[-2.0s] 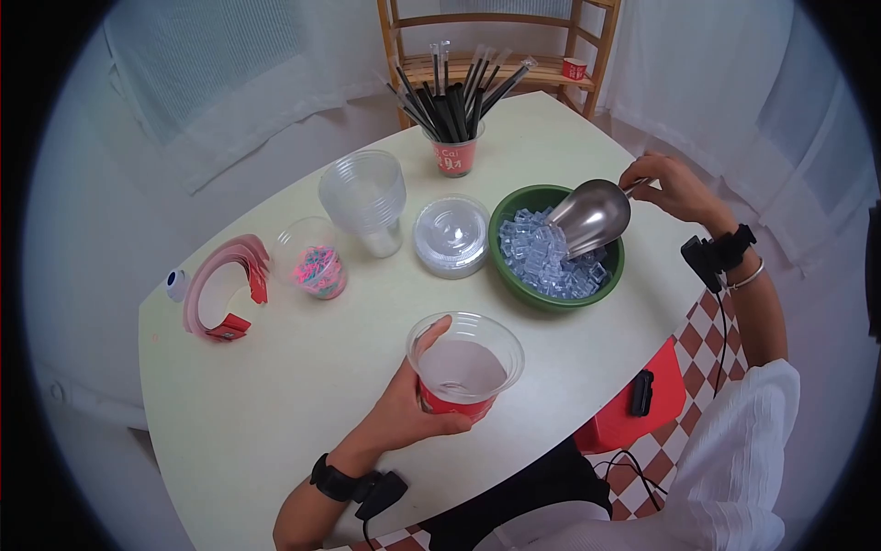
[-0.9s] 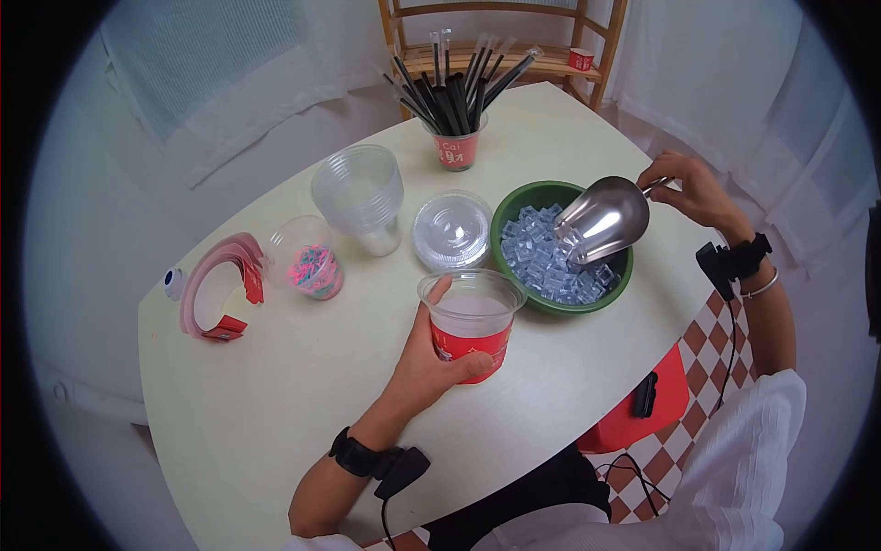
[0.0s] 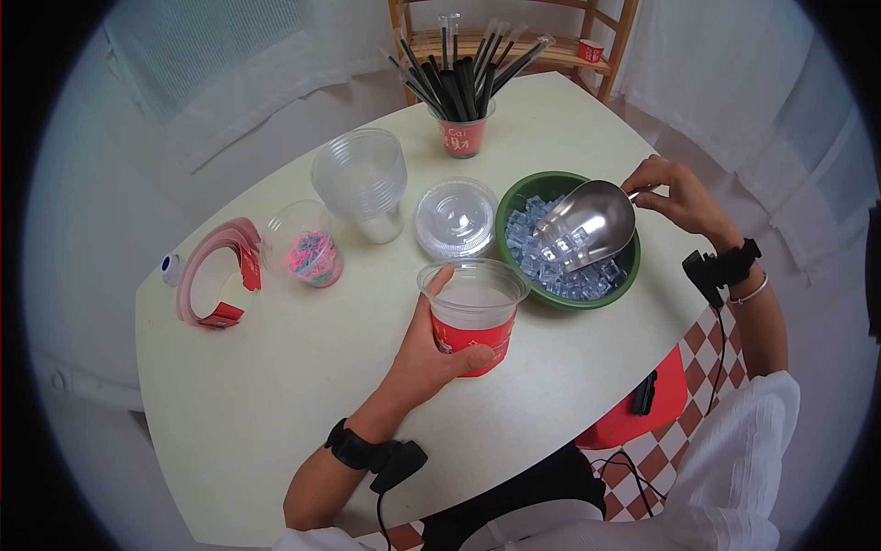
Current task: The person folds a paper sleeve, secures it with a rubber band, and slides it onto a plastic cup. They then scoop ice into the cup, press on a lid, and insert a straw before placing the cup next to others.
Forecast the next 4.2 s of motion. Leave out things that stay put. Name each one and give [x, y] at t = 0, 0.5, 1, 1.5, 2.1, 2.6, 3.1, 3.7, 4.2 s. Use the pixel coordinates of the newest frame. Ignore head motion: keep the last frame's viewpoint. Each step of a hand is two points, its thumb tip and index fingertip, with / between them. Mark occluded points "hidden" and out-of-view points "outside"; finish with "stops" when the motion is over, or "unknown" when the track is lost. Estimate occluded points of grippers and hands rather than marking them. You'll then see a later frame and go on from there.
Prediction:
clear plastic cup with red sleeve: [474, 317] [474, 316] [474, 316] [474, 315] [486, 336] [487, 344] [485, 332] [479, 363] [395, 386]
metal ice scoop: [591, 223] [584, 220] [574, 214] [563, 222] [556, 270] [537, 296] [594, 213] [566, 220] [559, 223]
scoopful of ice cubes: [559, 245] [558, 245] [548, 234] [539, 240] [533, 288] [489, 336] [472, 347] [469, 360] [409, 397]
right hand: [637, 203]/[623, 192] [628, 200]/[615, 192] [621, 195]/[609, 188] [617, 204]/[607, 194] [621, 240]/[605, 225] [611, 260]/[596, 246] [655, 210]/[645, 196] [633, 234]/[625, 219] [511, 271]/[491, 248]

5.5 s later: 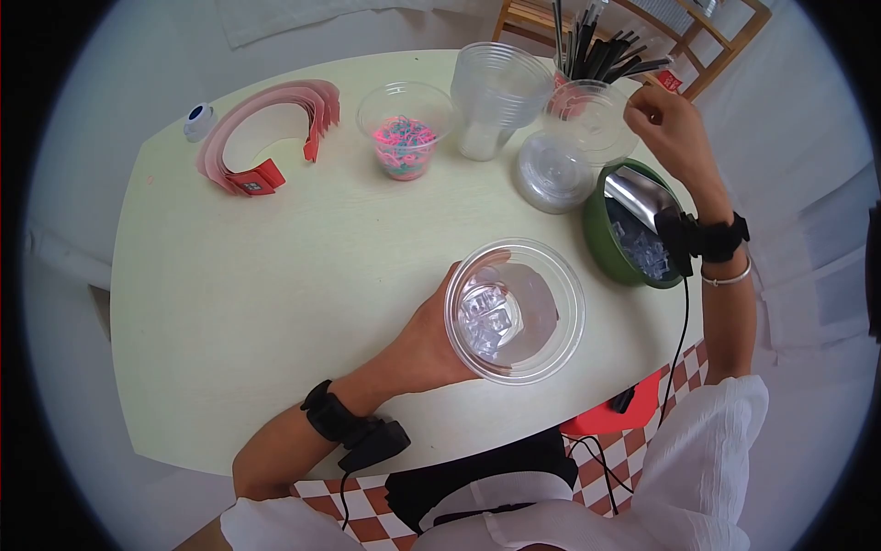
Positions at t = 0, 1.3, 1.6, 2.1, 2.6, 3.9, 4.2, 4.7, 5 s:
clear plastic cup with red sleeve: [512, 311] [484, 278] [492, 285] [520, 331] [515, 328] [510, 341] stops
clear plastic lid: [589, 121] [530, 253] [521, 265] [560, 309] [550, 307] [542, 329] stops
left hand: [510, 381]/[501, 257] [505, 344]/[469, 247] [509, 351]/[468, 238] [525, 391]/[504, 281] [523, 387]/[499, 284] [532, 383]/[496, 298] [534, 385]/[498, 302] [531, 388]/[501, 300] [531, 381]/[506, 296]
right hand: [630, 112]/[634, 111] [567, 307]/[580, 265] [554, 331]/[567, 285] [601, 406]/[534, 266] [587, 406]/[513, 281] unknown

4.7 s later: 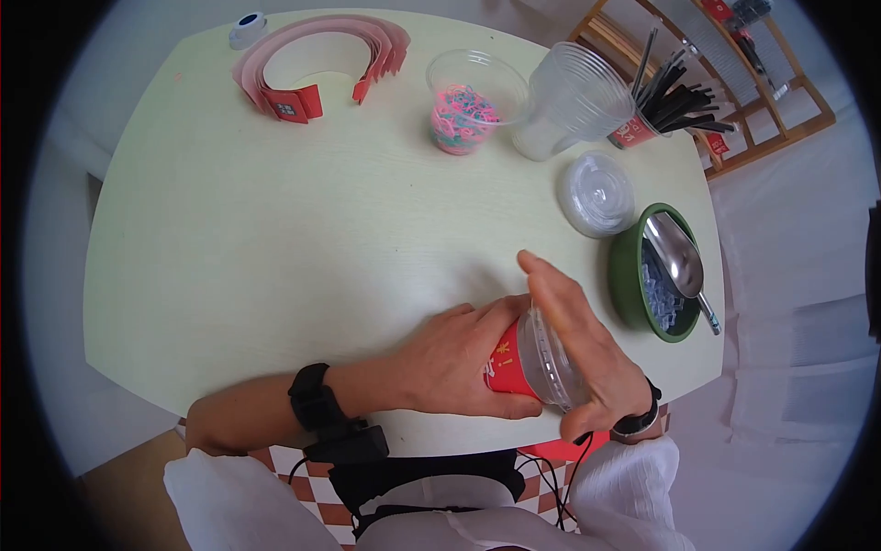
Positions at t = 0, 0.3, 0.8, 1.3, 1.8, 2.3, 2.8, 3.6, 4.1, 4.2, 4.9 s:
clear plastic cup with red sleeve: [526, 358] [523, 352] [521, 361] [517, 378] [529, 362] [530, 340] [528, 321] [527, 313] [527, 297] [512, 295] [119, 147]
clear plastic lid: [553, 355] [553, 355] [557, 333] [562, 351] [563, 333] [557, 318] [552, 319] [549, 310] [549, 296] [537, 294] [122, 126]
black straw: hidden hidden hidden hidden hidden hidden [680, 265] [629, 292] [622, 251] [618, 227] [101, 88]
left hand: [532, 411]/[524, 310] [538, 405]/[530, 308] [541, 368]/[533, 320] [529, 358]/[531, 343] [503, 364]/[547, 315] [513, 374]/[533, 297] [526, 392]/[529, 267] [521, 385]/[511, 258] [533, 369]/[517, 241] [516, 370]/[491, 237] [180, 143]/[145, 133]
right hand: [566, 456]/[529, 280] [579, 448]/[527, 312] [665, 375]/[548, 274] [605, 430]/[538, 298] [703, 221]/[710, 163] [727, 110]/[729, 105] [831, 271]/[808, 215] [766, 320]/[727, 228] [776, 356]/[780, 266] [792, 359]/[805, 281] [741, 374]/[744, 329]

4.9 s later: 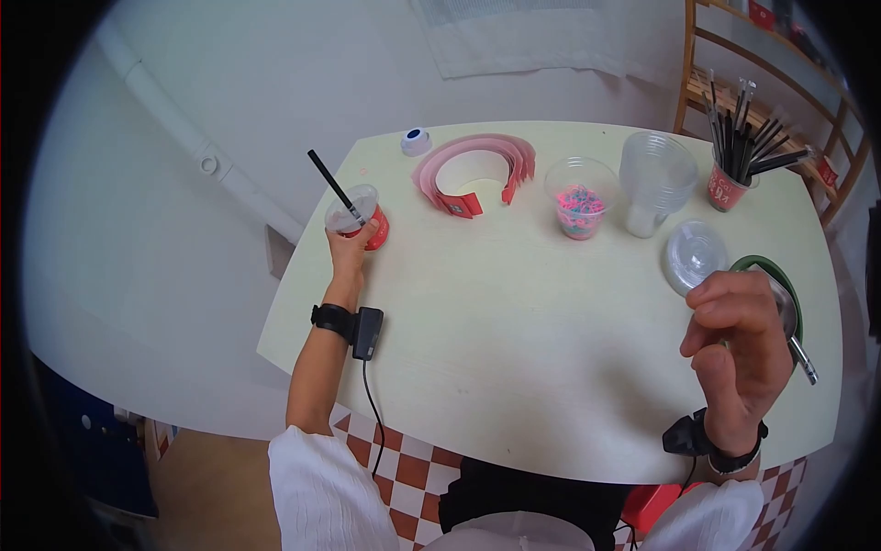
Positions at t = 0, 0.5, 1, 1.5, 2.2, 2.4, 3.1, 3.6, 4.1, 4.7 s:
clear plastic cup with red sleeve: [359, 220] [369, 199] stops
clear plastic lid: [351, 208] [358, 191] stops
red paper sleeve: hidden hidden hidden [477, 160] [588, 188] [649, 260] [707, 271] [696, 228] [697, 244] [675, 253]
left hand: [379, 223]/[347, 211] [373, 228]/[348, 228] [426, 217]/[426, 200] [475, 193]/[468, 188] [453, 144]/[476, 142] [508, 159]/[544, 166] [656, 316]/[615, 117] [626, 254]/[583, 128] [627, 290]/[658, 208] [623, 303]/[656, 230]
right hand: [703, 348]/[703, 312] [683, 361]/[683, 332] [638, 424]/[633, 403] [635, 447]/[636, 444] [697, 325]/[718, 238] [734, 330]/[753, 201] [770, 294]/[798, 196] [784, 293]/[786, 193] [764, 269]/[774, 185] [695, 295]/[710, 228]

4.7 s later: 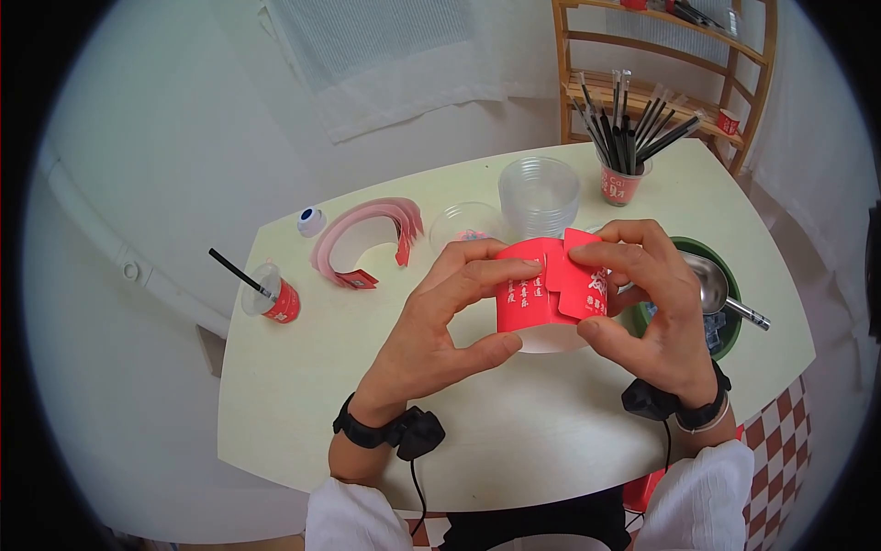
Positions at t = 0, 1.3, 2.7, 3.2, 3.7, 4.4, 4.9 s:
red paper sleeve: [552, 289] [549, 304] [542, 310] [538, 307] [556, 326] [279, 249] [250, 258]
left hand: [513, 350]/[528, 271] [502, 357]/[533, 289] [499, 359]/[525, 280] [514, 357]/[518, 257] [531, 394]/[490, 222] [213, 288]/[261, 208] [190, 290]/[244, 213]
right hand: [583, 324]/[582, 255] [590, 339]/[567, 285] [574, 352]/[562, 273] [564, 360]/[558, 277] [600, 288]/[582, 258] [485, 230]/[475, 232] [468, 230]/[462, 231]

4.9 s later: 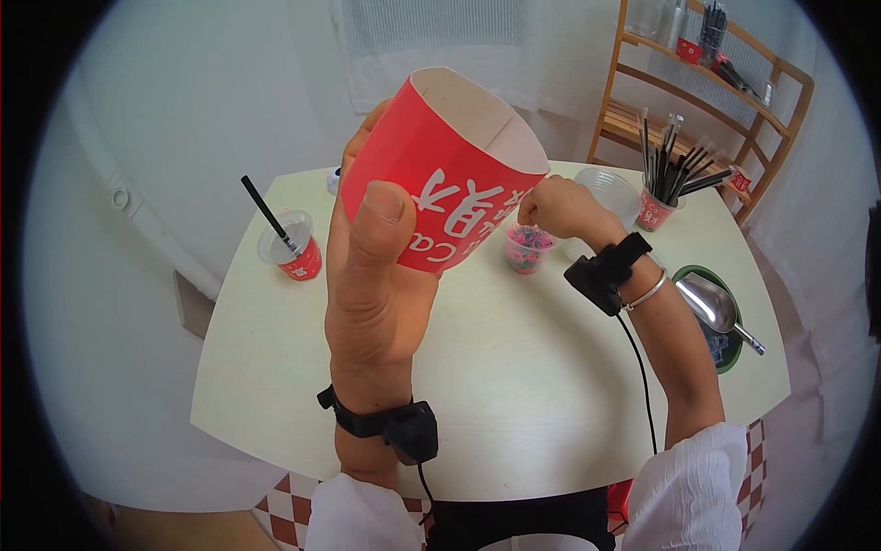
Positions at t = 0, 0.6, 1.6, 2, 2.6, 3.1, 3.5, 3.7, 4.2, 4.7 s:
red paper sleeve: [440, 168] [468, 177] [520, 203] [613, 282] [619, 278] [605, 303] [584, 240] [568, 211] [580, 223] [584, 234]
pink rubber band: hidden [524, 207] [582, 206] [632, 208] [640, 199] [650, 239] [662, 219] [625, 195] [616, 232] [592, 229]
left hand: [376, 170]/[401, 121] [411, 171]/[418, 128] [466, 175]/[483, 138] [626, 280]/[592, 205] [639, 280]/[591, 207] [521, 285]/[606, 220] [604, 226]/[529, 142] [584, 218]/[502, 132] [593, 230]/[535, 153] [602, 257]/[547, 159]
right hand: [538, 220]/[530, 221] [539, 215]/[532, 217] [588, 207]/[586, 202] [640, 209]/[637, 191] [650, 206]/[646, 197] [648, 239]/[634, 246] [662, 291]/[628, 160] [612, 315]/[610, 162] [599, 315]/[599, 180] [574, 291]/[592, 190]

